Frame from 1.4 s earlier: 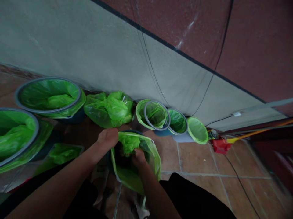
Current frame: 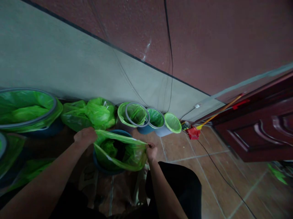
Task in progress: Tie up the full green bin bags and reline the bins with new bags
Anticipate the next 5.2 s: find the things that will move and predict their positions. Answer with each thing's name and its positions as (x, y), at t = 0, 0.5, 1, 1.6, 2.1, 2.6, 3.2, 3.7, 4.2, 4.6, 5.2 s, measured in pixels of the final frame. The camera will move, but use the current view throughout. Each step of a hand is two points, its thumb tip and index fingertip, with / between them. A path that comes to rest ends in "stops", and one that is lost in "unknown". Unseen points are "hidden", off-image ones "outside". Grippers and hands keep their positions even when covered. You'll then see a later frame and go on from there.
green bin bag with white drawstring: (121, 151) (121, 153) (123, 150) (110, 155) (115, 154) stops
right hand: (147, 144)/(146, 144) (134, 141)/(135, 139) (136, 132)/(135, 133) (124, 130)/(124, 130) (122, 130)/(125, 129) (136, 128)/(139, 129) (126, 131)/(129, 122) (128, 123)/(129, 119) (120, 143)/(117, 144) (120, 144)/(119, 141) unknown

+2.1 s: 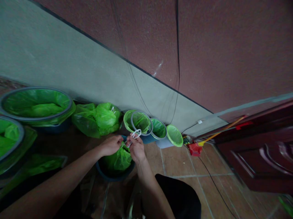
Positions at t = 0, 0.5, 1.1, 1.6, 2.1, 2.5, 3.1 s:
left hand: (122, 142)/(124, 143) (124, 141)/(124, 144) (128, 142)/(126, 145) (131, 145)/(127, 149) (128, 142)/(125, 147) (128, 143)/(126, 147) (124, 141)/(125, 144)
right hand: (130, 136)/(131, 135) (142, 136)/(144, 137) (133, 137)/(136, 129) (135, 130)/(136, 127) (123, 149)/(120, 150) (123, 150)/(123, 146) unknown

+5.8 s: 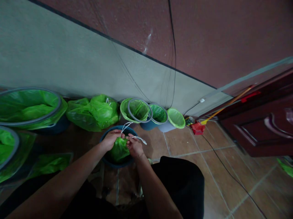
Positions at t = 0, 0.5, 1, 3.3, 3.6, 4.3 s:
left hand: (124, 135)/(123, 133) (123, 138)/(124, 137) (125, 142)/(126, 143) (122, 138)/(125, 140) (123, 139)/(126, 142) (123, 142)/(125, 144)
right hand: (129, 137)/(130, 135) (126, 137)/(125, 138) (121, 137)/(122, 137) (121, 142)/(123, 142) unknown

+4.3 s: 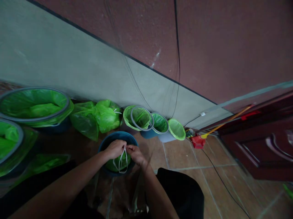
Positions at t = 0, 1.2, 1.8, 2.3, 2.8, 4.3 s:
right hand: (124, 149)/(123, 151) (126, 146)/(126, 150) (127, 144)/(129, 151) (126, 144)/(129, 149) (127, 149)/(131, 151) (127, 138)/(125, 139)

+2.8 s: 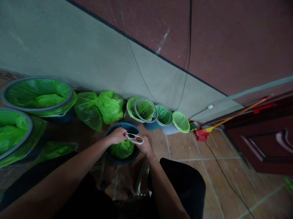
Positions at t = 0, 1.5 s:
right hand: (131, 139)/(135, 142) (131, 129)/(128, 130)

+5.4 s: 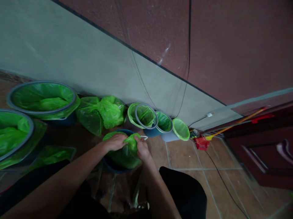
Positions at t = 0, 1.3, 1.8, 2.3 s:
green bin bag with white drawstring: (125, 152) (100, 105) (96, 108) (95, 107)
left hand: (127, 144)/(129, 143) (86, 102)/(87, 106) unknown

